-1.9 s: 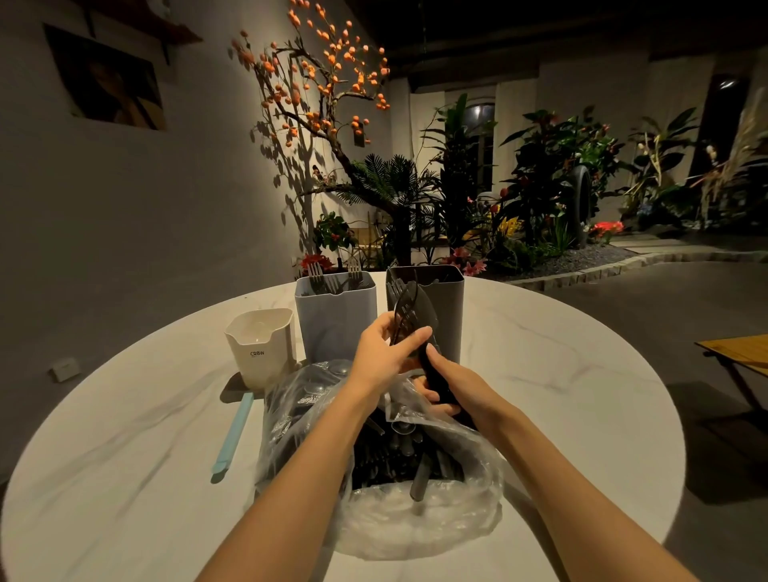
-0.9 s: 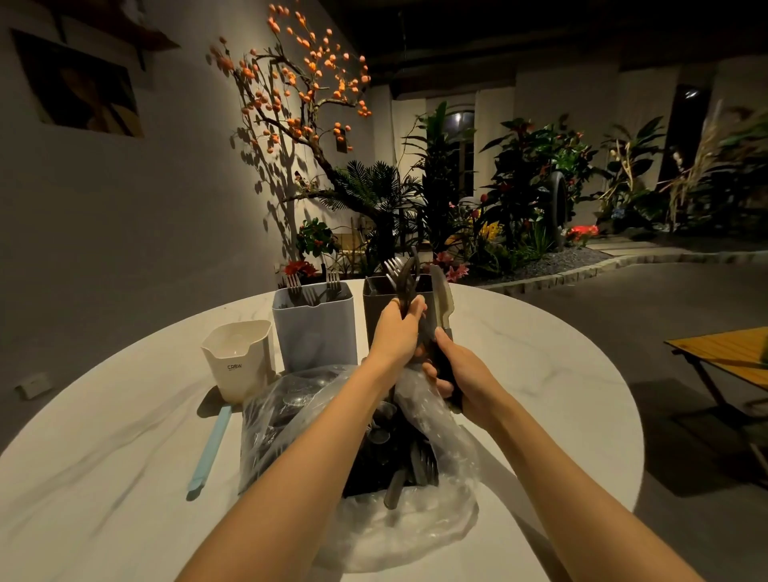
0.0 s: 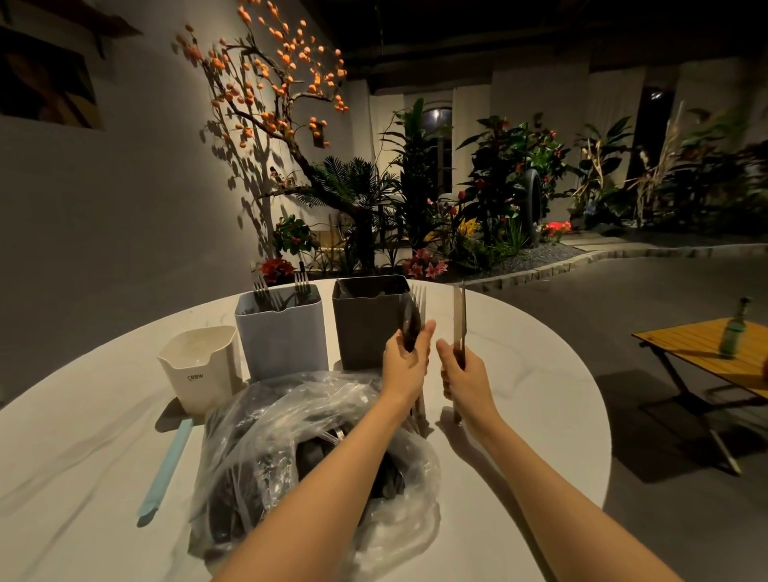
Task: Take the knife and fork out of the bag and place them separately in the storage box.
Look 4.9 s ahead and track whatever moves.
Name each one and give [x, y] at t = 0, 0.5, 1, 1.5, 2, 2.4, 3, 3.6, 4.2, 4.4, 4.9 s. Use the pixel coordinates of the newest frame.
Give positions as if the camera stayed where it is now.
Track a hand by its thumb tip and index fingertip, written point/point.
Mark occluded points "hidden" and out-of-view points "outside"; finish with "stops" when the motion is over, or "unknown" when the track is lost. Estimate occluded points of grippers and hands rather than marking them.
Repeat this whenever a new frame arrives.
bunch of dark forks: [414, 354] [402, 350] [346, 303] [326, 284] [307, 295] [261, 272] [274, 284] [304, 278] [302, 278] [299, 293] [295, 298]
bunch of dark knives: [460, 348] [444, 323] [408, 276] [397, 262] hidden hidden hidden hidden hidden hidden hidden
left hand: [431, 324]/[432, 341] [416, 313]/[419, 338] [347, 277]/[352, 296] [332, 260]/[339, 286] [307, 257]/[321, 295] [252, 240]/[274, 268] [289, 279]/[278, 289] [299, 282]/[300, 272] [287, 265]/[286, 260] [278, 279]/[286, 297] [256, 282]/[251, 283]
right hand: [437, 342]/[435, 364] [428, 321]/[424, 340] [399, 269]/[385, 294] [382, 256]/[382, 275] [342, 262]/[349, 266] [333, 258]/[330, 265] [325, 267]/[323, 275] [324, 274]/[324, 273] [312, 259]/[317, 277] [310, 290]/[327, 290] [308, 288]/[304, 303]

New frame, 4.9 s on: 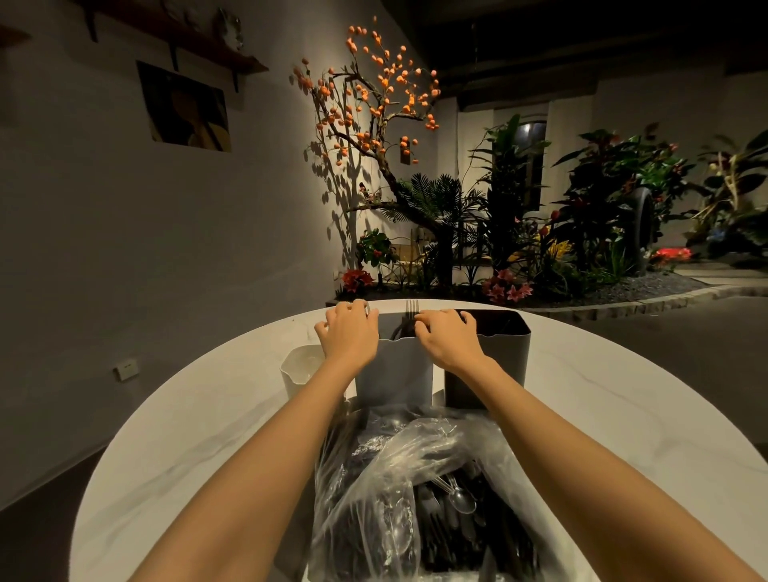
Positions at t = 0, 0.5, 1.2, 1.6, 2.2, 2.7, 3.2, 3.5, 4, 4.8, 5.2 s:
bunch of dark knives: hidden hidden hidden hidden hidden hidden hidden hidden hidden [528, 504] [544, 504]
left hand: [370, 307]/[363, 306] [409, 299]/[415, 308] [437, 367]/[443, 405] [449, 424]/[454, 456] [466, 445]/[479, 446] [465, 443]/[474, 422] [464, 433]/[477, 440] [470, 442]/[480, 452] [470, 445]/[479, 459] [471, 453]/[477, 464] [476, 452]/[483, 454]
right hand: [421, 319]/[413, 331] [420, 301]/[422, 304] [458, 359]/[453, 381] [481, 421]/[473, 457] [502, 456]/[488, 466] [528, 472]/[530, 487] [472, 472]/[492, 476] [496, 487]/[511, 503] [491, 477]/[508, 481] [519, 492]/[524, 509] [517, 490]/[526, 509]

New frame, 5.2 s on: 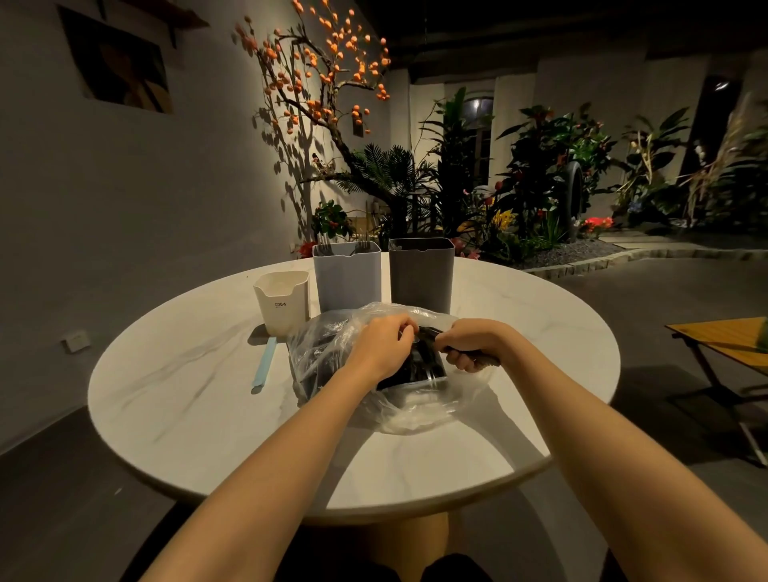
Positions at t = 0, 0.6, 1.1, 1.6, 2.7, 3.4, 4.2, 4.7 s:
clear plastic bag of cutlery: [389, 367] [380, 356] [379, 355] [380, 359] [374, 374] stops
bunch of dark forks: hidden [447, 342] [445, 343] [466, 318] [443, 308] [421, 300] [421, 304] [415, 299]
bunch of dark knives: [456, 352] [466, 352] [460, 347] [471, 317] [449, 302] [438, 300] stops
left hand: [409, 322]/[416, 327] [394, 285]/[402, 294] [371, 278]/[378, 287] [410, 284]/[422, 299] [420, 284]/[432, 297] [419, 282]/[426, 298] [407, 282]/[415, 293] [411, 281]/[418, 292]
right hand: [439, 347]/[443, 354] [435, 348]/[445, 357] [444, 349]/[443, 368] [453, 310]/[454, 328] [436, 294]/[427, 313] [430, 309]/[421, 332] [442, 310]/[423, 325] [445, 307]/[433, 324]

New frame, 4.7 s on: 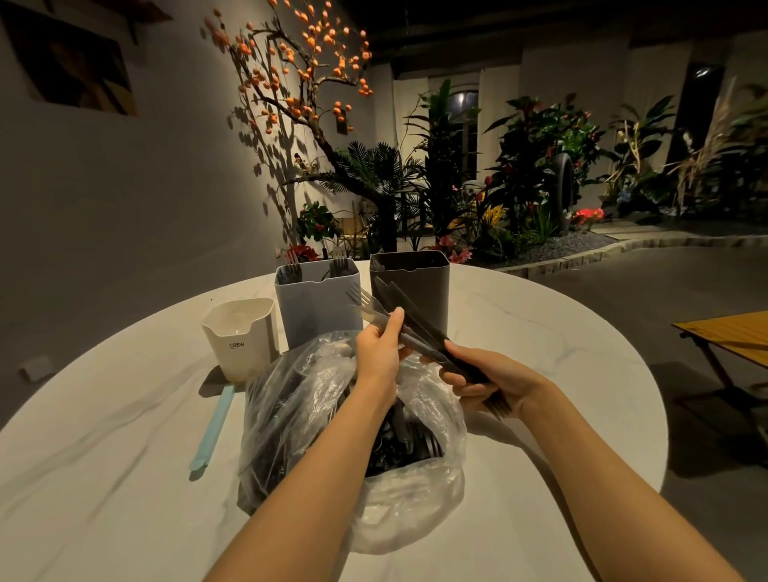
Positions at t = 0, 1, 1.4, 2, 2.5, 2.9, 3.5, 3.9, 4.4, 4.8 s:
bunch of dark forks: [404, 334] [401, 338] [392, 340] [379, 339] [392, 337] [391, 340] [391, 344] [392, 344] [384, 335] [387, 345]
bunch of dark knives: [434, 341] [427, 341] [416, 339] [402, 348] [408, 349] [411, 346] [413, 345] [414, 347] [424, 360] [425, 364]
single dark fork: [466, 377] [467, 380] [460, 360] [485, 318] [436, 321] [441, 311] [425, 305] hidden hidden hidden
left hand: [399, 311]/[408, 324] [410, 312]/[412, 324] [399, 312]/[409, 321] [374, 317]/[391, 326] [393, 324]/[405, 329] [393, 325]/[412, 316] [395, 325]/[413, 323] [395, 330]/[414, 323] [382, 332]/[404, 320] [389, 316]/[408, 316]
right hand: [442, 345]/[428, 367] [432, 344]/[434, 385] [440, 335]/[426, 359] [480, 304]/[467, 311] [452, 312]/[429, 308] [462, 312]/[451, 310] [451, 327]/[442, 319] [430, 341]/[426, 333] [405, 353]/[409, 355] [407, 350]/[400, 361]

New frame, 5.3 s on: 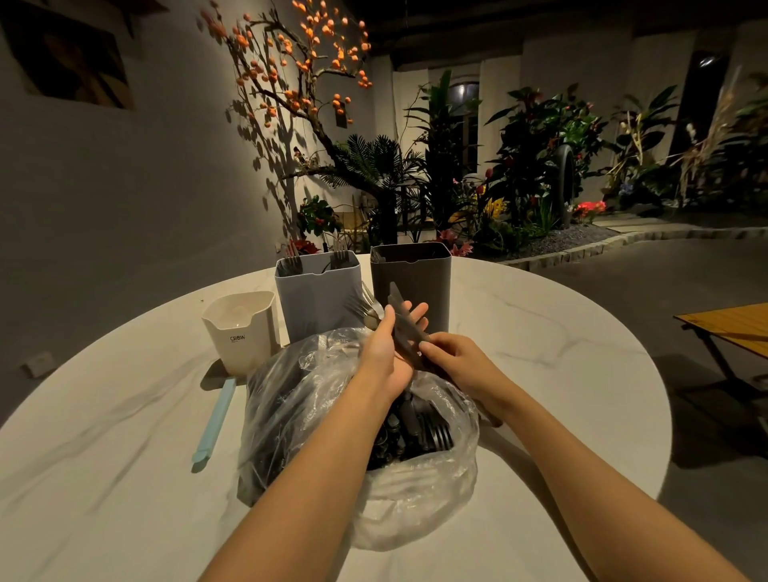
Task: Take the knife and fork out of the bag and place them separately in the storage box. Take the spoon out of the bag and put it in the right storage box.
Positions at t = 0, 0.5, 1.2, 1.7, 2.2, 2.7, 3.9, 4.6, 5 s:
bunch of dark forks: [391, 336] [389, 327] [424, 328] [401, 294] [360, 244] [350, 220] [334, 229] [341, 256] hidden
bunch of dark knives: [437, 353] [468, 324] [458, 328] [439, 294] [400, 240] [403, 194] hidden hidden hidden
left hand: [390, 308]/[416, 304] [392, 301]/[418, 316] [429, 311]/[439, 329] [405, 273]/[407, 278] [363, 238]/[385, 238] [344, 197]/[370, 205] [330, 223]/[337, 233] [326, 252]/[337, 246] [341, 248]/[342, 261]
right hand: [419, 341]/[409, 345] [458, 306]/[448, 319] [445, 319]/[437, 319] [433, 277]/[419, 293] [390, 226]/[379, 243] [399, 185]/[389, 187] [359, 215]/[350, 234] [372, 273]/[351, 248] [341, 255]/[353, 256]

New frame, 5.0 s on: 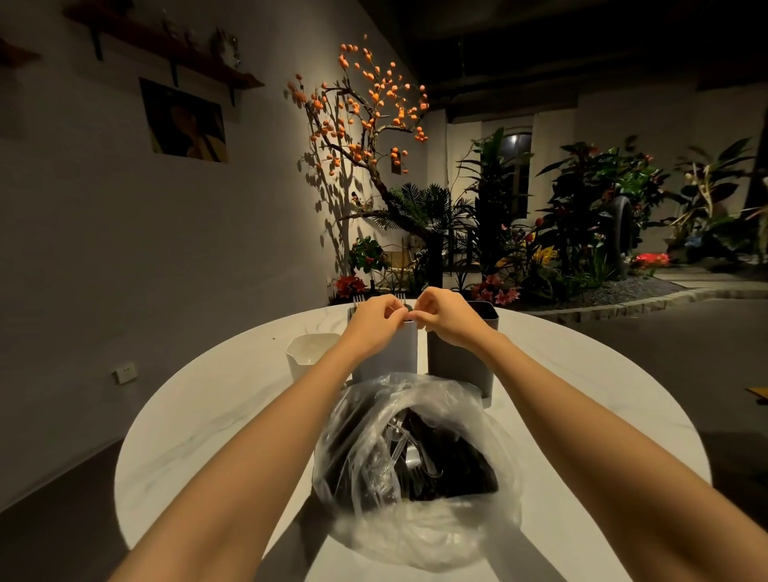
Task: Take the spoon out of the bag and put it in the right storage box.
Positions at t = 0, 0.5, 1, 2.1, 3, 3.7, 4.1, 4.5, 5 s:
left hand: [405, 307]/[405, 317] [410, 339]/[416, 349] [413, 391]/[412, 393] [387, 393]/[397, 389] [430, 435]/[409, 450] [410, 432]/[396, 443] [405, 423]/[396, 432] [404, 424]/[397, 418] [405, 420]/[402, 419]
right hand: [405, 313]/[414, 313] [415, 344]/[421, 353] [438, 425]/[442, 422] [411, 424]/[421, 429] [418, 409]/[422, 415] [414, 431]/[430, 424] [411, 428]/[423, 416] [419, 429]/[429, 417] [416, 426]/[433, 428]

